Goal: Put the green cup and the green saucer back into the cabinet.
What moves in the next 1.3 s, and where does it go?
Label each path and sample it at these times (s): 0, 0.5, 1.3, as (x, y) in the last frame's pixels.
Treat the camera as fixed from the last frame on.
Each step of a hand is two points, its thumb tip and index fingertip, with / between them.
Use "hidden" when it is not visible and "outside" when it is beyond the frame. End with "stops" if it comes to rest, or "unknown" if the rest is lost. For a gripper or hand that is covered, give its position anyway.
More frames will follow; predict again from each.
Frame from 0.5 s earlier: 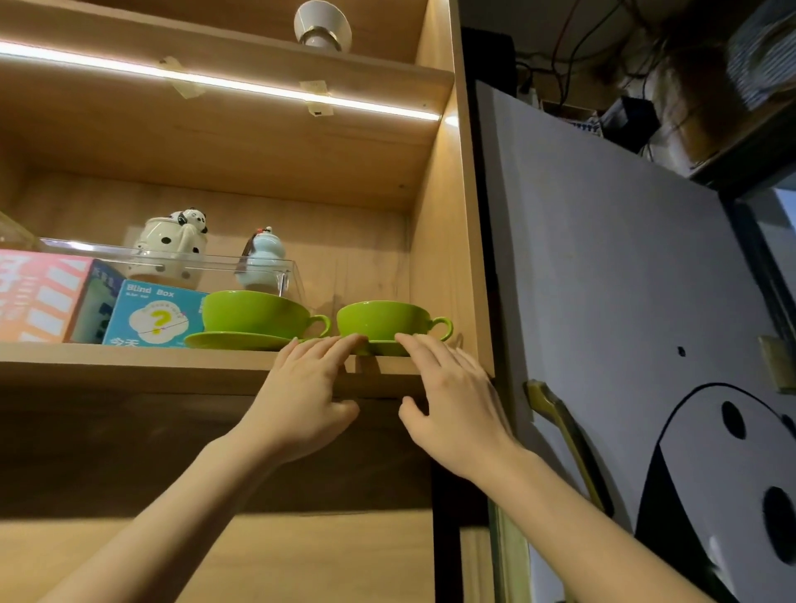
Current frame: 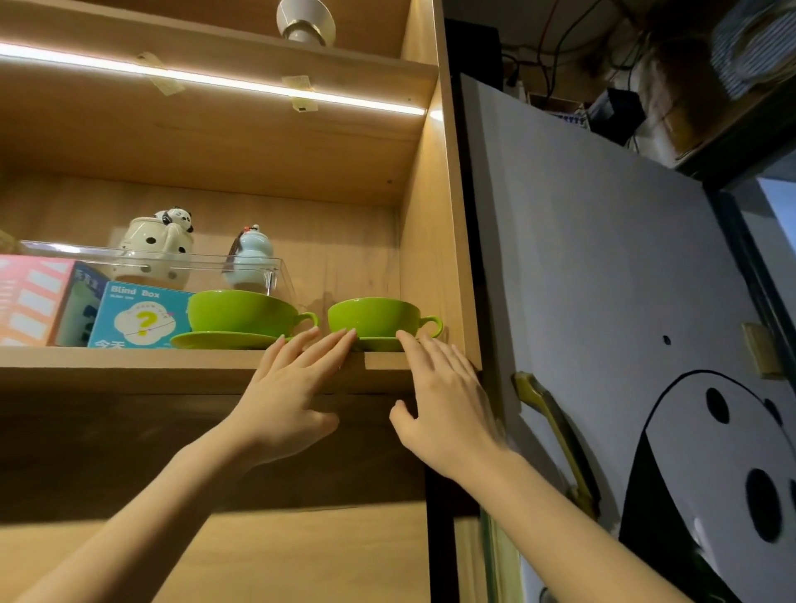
left hand: (335, 412)/(354, 313) (329, 415)/(348, 316) (255, 408)/(234, 305)
right hand: (388, 389)/(394, 318) (389, 385)/(400, 319) (414, 418)/(409, 328)

